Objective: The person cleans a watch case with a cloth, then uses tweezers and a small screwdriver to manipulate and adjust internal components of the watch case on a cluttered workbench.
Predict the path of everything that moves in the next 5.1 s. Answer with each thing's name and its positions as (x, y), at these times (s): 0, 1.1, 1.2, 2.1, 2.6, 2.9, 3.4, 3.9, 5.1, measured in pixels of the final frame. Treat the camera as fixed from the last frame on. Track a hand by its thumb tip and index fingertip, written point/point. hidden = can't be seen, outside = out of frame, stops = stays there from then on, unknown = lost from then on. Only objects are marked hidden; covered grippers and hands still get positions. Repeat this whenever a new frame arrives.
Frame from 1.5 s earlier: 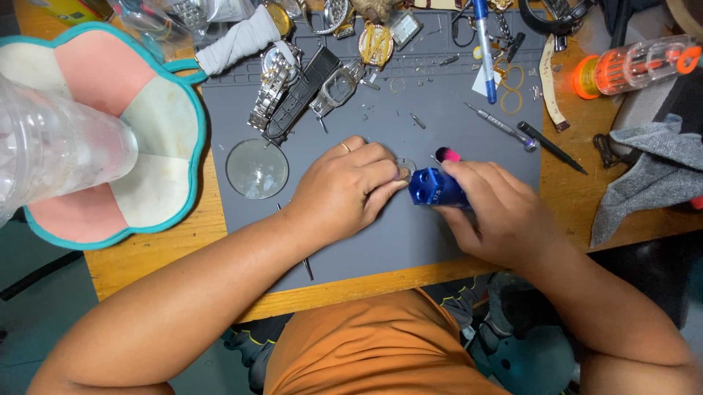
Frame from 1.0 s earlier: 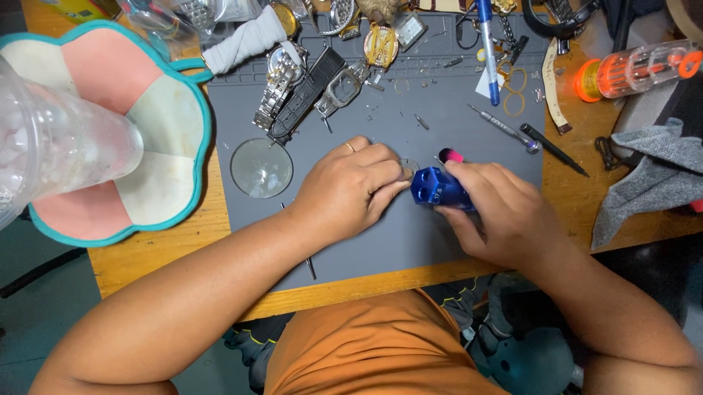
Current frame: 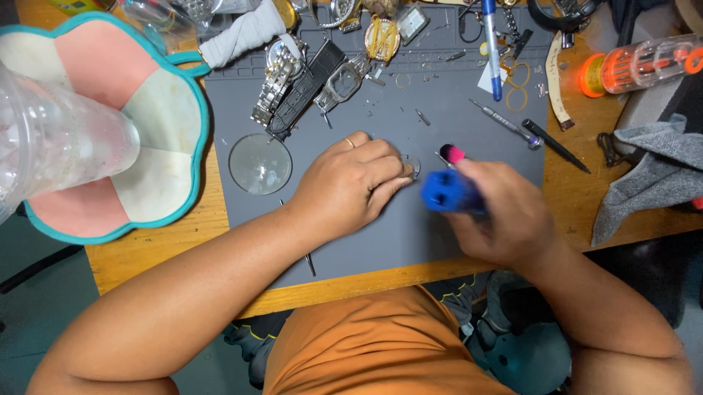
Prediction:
blue cylindrical watch tool: (451, 192) (570, 148) (578, 126) (578, 126) (578, 126) (578, 126) (578, 126) (599, 102) (609, 108)
silver watch case: (403, 169) (395, 157) (394, 161) (393, 167) (397, 177) (388, 168) (391, 168) (407, 163) (456, 261)
left hand: (406, 179)/(394, 185) (408, 163)/(403, 166) (410, 170)/(405, 171) (402, 163)/(408, 161) (403, 169)/(408, 171) (401, 170)/(402, 168) (400, 167)/(404, 167) (408, 170)/(411, 161) (464, 277)/(467, 267)
right hand: (438, 201)/(452, 163) (539, 132)/(551, 94) (468, 144)/(458, 113) (415, 150)/(409, 154) (409, 157)/(419, 169) (409, 153)/(421, 169) (452, 94)/(457, 102) (584, 120)/(573, 107) (537, 151)/(547, 125)

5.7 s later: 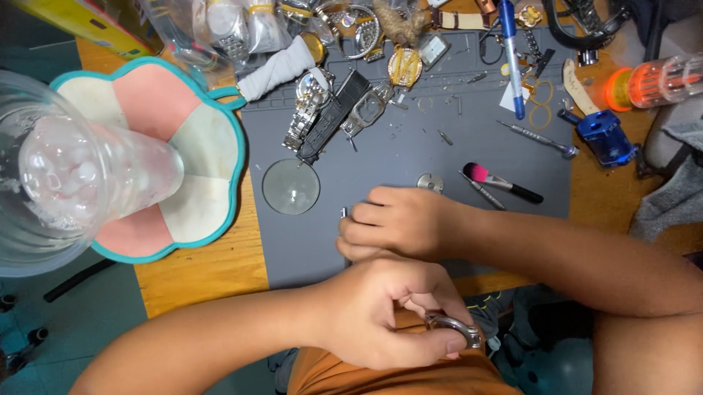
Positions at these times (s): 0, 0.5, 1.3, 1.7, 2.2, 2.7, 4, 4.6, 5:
silver watch case: (451, 330) (406, 173) (414, 178) (418, 180) stops
metal tweezers: (344, 225) (600, 168) (491, 149) (489, 150) stops
left hand: (459, 343)/(470, 323) (405, 181)/(409, 161) (412, 192)/(408, 178) (417, 194)/(414, 181) (419, 193)/(413, 185) (418, 192)/(412, 185) stops
right hand: (350, 239)/(350, 238) (550, 177)/(552, 154) (457, 170)/(470, 154) (459, 171)/(470, 153) (457, 172)/(471, 155) (457, 170)/(470, 155) stops

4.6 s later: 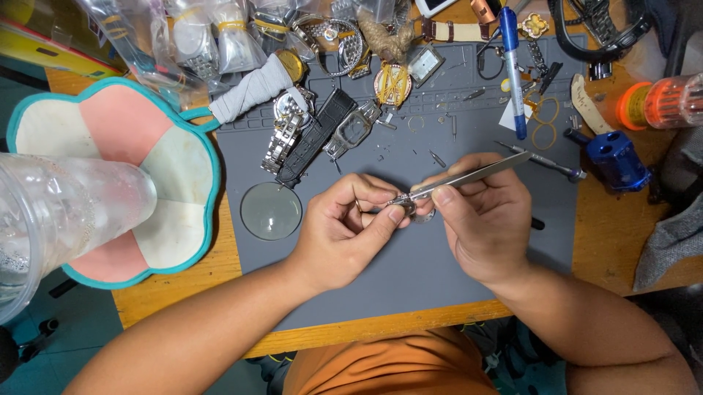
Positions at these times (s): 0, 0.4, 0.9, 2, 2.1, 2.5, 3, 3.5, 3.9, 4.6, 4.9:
silver watch case: (400, 202) (401, 202) (399, 202) (380, 204) (379, 203) (385, 206) (402, 213) (403, 218) (404, 218) (400, 212) (396, 210)
metal tweezers: (470, 176) (471, 175) (473, 174) (471, 146) (466, 147) (486, 144) (462, 202) (474, 209) (466, 220) (463, 210) (452, 214)
left hand: (398, 212)/(391, 207) (399, 212)/(393, 209) (394, 212)/(387, 205) (378, 207)/(375, 197) (376, 208)/(376, 197) (380, 208)/(380, 192) (393, 213)/(404, 193) (396, 217)/(406, 180) (395, 218)/(408, 183) (396, 209)/(409, 175) (392, 202)/(408, 171)
right hand: (439, 190)/(453, 172) (440, 190)/(452, 174) (445, 186)/(463, 170) (443, 162)/(452, 145) (437, 165)/(445, 147) (453, 160)/(468, 141) (429, 216)/(417, 192) (415, 221)/(401, 197) (414, 228)/(405, 197) (422, 204)/(415, 192) (413, 212)/(404, 188)

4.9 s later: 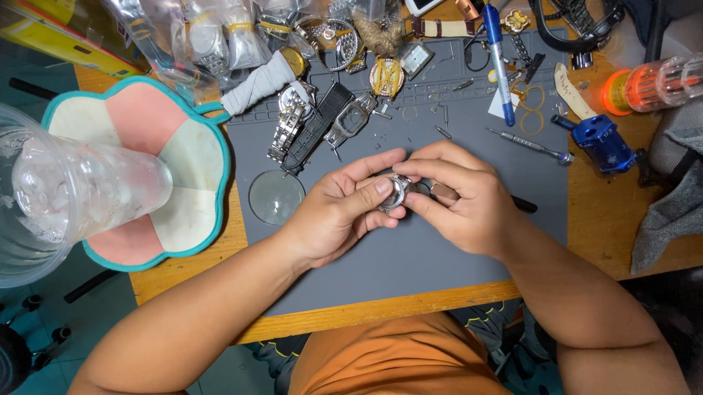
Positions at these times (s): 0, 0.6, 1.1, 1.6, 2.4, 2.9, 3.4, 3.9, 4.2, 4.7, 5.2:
silver watch case: (391, 192) (386, 185) (391, 191) (374, 183) (371, 177) (373, 176) (380, 186) (380, 208) (382, 210) (380, 193) (368, 197)
metal tweezers: (442, 192) (485, 178) (475, 183) (465, 186) (451, 200) (464, 191) (461, 197) (459, 199) (448, 187) (464, 178) (466, 168)
small metal band link: hidden (444, 165) (427, 179) (418, 182) (415, 205) (419, 199) (418, 201) (418, 200) (421, 183) (420, 172) (424, 172)
left hand: (387, 184)/(402, 159) (390, 186)/(398, 177) (387, 203)/(397, 177) (377, 191)/(381, 176) (377, 184)/(365, 186) (380, 188)/(365, 186) (387, 202)/(374, 175) (400, 223)/(394, 200) (403, 224)/(397, 199) (383, 198)/(396, 186) (381, 198)/(390, 191)
right hand: (407, 193)/(397, 169) (442, 167)/(439, 161) (431, 182)/(423, 178) (418, 193)/(413, 175) (411, 204)/(411, 205) (415, 201)/(414, 199) (414, 207)/(412, 204) (418, 198)/(414, 197) (423, 182)/(415, 181) (423, 177)/(410, 162) (423, 175)/(419, 169)

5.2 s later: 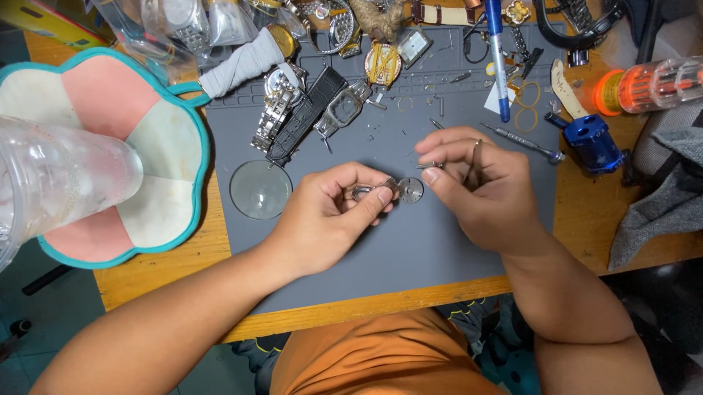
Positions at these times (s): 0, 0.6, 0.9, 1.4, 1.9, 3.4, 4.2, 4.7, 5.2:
metal tweezers: (473, 163) (470, 166) (471, 188) (475, 176) (466, 168) (455, 161) (461, 164) (463, 167) (467, 184)
small metal band link: (429, 166) (424, 171) (424, 180) (422, 178) (410, 180) stops
left hand: (383, 192)/(393, 185) (382, 197)/(390, 192) (380, 198)/(389, 193) (382, 201)/(390, 195) (387, 202)/(392, 195) (397, 201)/(392, 204) (395, 196)/(389, 201) (396, 198)/(393, 197) (395, 196)/(393, 193)
right hand: (427, 169)/(424, 162) (423, 175)/(423, 168) (421, 178)/(420, 172) (420, 181)/(434, 154) (407, 186)/(429, 157) (413, 186)/(436, 163) (410, 186)/(433, 164) (412, 188)/(432, 174) (409, 189)/(422, 180)

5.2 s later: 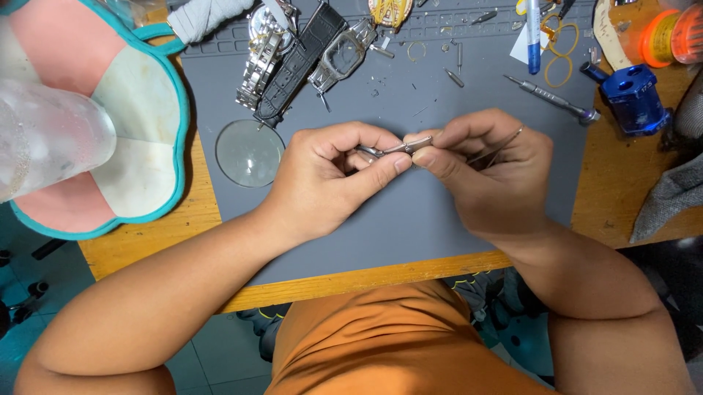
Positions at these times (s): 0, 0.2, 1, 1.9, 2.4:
metal tweezers: (493, 148) (492, 153) (500, 149) (484, 185) (502, 178)
small metal band link: (417, 144) (417, 142) (420, 141) (415, 155) (420, 158)
right hand: (421, 154)/(437, 143) (425, 153)/(436, 142) (435, 143)/(453, 114) (429, 164)/(448, 124) (434, 168)/(462, 129)

